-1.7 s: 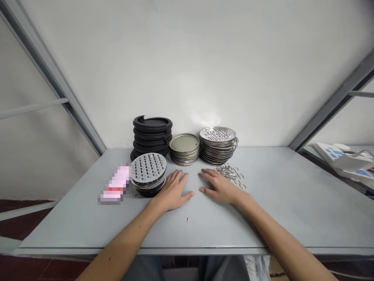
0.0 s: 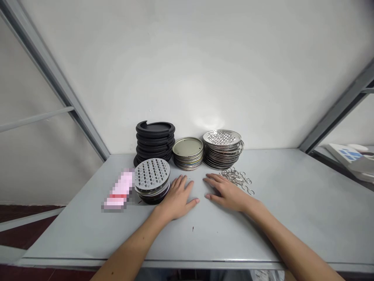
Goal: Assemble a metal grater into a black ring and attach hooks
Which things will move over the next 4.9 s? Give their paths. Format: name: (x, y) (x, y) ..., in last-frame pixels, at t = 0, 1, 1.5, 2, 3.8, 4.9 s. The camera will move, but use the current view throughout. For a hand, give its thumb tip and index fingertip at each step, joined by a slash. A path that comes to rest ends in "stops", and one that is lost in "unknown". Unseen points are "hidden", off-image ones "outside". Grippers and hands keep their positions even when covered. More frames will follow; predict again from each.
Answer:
solid round metal tray: (188, 147) (188, 147) (188, 147) (188, 147) (208, 173) (204, 193)
right hand: (208, 196)/(203, 179) (190, 157)/(187, 157) (214, 146)/(211, 143) (217, 144)/(213, 143) (228, 182)/(224, 176) (217, 197)/(210, 184)

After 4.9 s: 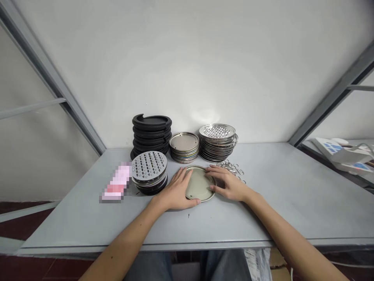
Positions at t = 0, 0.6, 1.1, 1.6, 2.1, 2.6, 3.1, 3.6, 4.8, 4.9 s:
solid round metal tray: (199, 184) (199, 183) (198, 185) (199, 186) (199, 185) (199, 185) (199, 185) (201, 187) (202, 192) (201, 192)
flat toothed metal grater disc: (148, 165) (148, 165) (148, 165) (148, 165) (149, 165) (148, 164) (168, 157) (192, 170) (204, 175) (207, 174)
left hand: (199, 203)/(192, 170) (198, 201)/(194, 171) (199, 202)/(196, 173) (199, 202)/(197, 178) (199, 203)/(196, 180) (200, 203)/(195, 174) (199, 202)/(195, 173) (198, 199)/(193, 168) (200, 206)/(194, 165) (200, 206)/(193, 164)
right hand: (211, 187)/(205, 175) (211, 183)/(207, 176) (195, 168)/(189, 165) (163, 162)/(162, 163) (165, 160)/(163, 162) (163, 159)/(162, 162) (185, 155)/(183, 157) (207, 169)/(204, 170) (213, 167)/(211, 157) (217, 164)/(214, 157)

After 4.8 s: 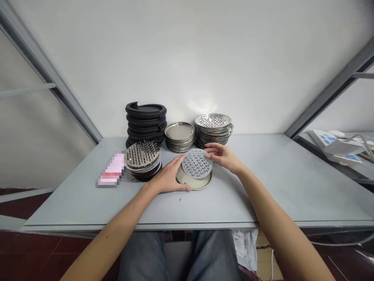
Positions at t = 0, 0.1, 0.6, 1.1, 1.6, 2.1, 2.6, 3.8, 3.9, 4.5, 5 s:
solid round metal tray: (194, 179) (193, 179) (193, 178) (194, 173) (192, 173) (192, 171) (192, 171) (192, 168) (192, 171) stops
flat toothed metal grater disc: (197, 163) (200, 162) (201, 168) (194, 172) (193, 173) (192, 171) (192, 171) (191, 168) (192, 171) stops
left hand: (191, 191)/(187, 154) (191, 191)/(186, 153) (190, 191)/(186, 154) (189, 192)/(187, 156) (188, 191)/(187, 156) (188, 190)/(188, 158) (189, 190)/(185, 159) (190, 176)/(186, 163) (188, 174)/(185, 165) (186, 176)/(187, 165) (190, 175)/(188, 162)
right hand: (206, 156)/(205, 146) (210, 153)/(208, 146) (210, 157)/(207, 153) (203, 160)/(200, 160) (199, 163)/(195, 161) (206, 152)/(199, 152) (203, 164)/(198, 162) (204, 168)/(202, 162) (205, 167)/(202, 162) (202, 166)/(199, 161) (201, 167)/(199, 161)

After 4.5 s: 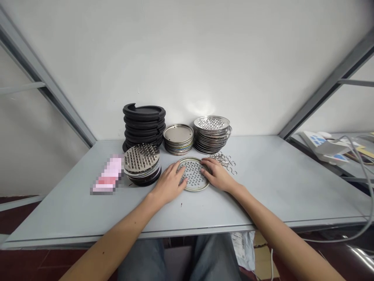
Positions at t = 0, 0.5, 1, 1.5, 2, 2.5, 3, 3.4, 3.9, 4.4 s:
left hand: (186, 179)/(187, 168) (190, 178)/(188, 165) (191, 183)/(189, 168) (192, 184)/(189, 168) (194, 185)/(189, 168) (194, 185)/(189, 168) (194, 185)/(189, 169) (194, 185)/(189, 169) (193, 184)/(191, 166) (195, 191)/(183, 161)
right hand: (201, 169)/(198, 163) (200, 170)/(198, 163) (200, 172)/(197, 164) (198, 174)/(197, 165) (196, 176)/(195, 165) (196, 176)/(195, 166) (195, 176)/(194, 167) (196, 174)/(194, 167) (206, 162)/(201, 160) (205, 165)/(201, 164)

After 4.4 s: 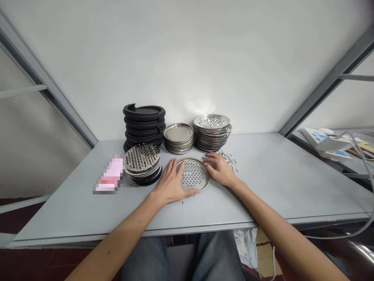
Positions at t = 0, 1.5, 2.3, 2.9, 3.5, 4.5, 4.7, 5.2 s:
solid round metal tray: (193, 175) (198, 168) (194, 175) stops
flat toothed metal grater disc: (193, 175) (198, 168) (193, 175) stops
left hand: (196, 190)/(184, 160) (197, 188)/(184, 153) (191, 196)/(187, 162) stops
right hand: (206, 164)/(202, 163) (209, 160)/(204, 156) (205, 165)/(201, 157) (217, 126)/(215, 122) (217, 130)/(215, 130) (220, 129)/(217, 129) stops

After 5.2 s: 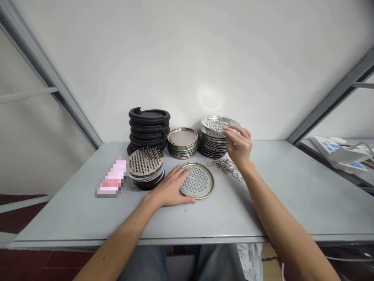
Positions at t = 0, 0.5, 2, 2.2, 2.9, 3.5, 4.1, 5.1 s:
solid round metal tray: (196, 180) (198, 182) (199, 196) (201, 197) hidden hidden hidden hidden
shiny perforated metal lid: (220, 124) (204, 157) (198, 175) (199, 176) (197, 178) (197, 180) (196, 180) (198, 172)
left hand: (194, 203)/(191, 170) (195, 205)/(190, 167) (195, 190)/(183, 159) (196, 193)/(187, 161) (195, 196)/(188, 167) (195, 199)/(187, 169) (193, 192)/(186, 168) (195, 190)/(187, 169)
right hand: (227, 134)/(221, 133) (230, 153)/(223, 152) (212, 170)/(211, 175) (213, 172)/(212, 176) (210, 172)/(208, 173) (209, 176)/(204, 164) (206, 180)/(201, 168) (207, 190)/(202, 171)

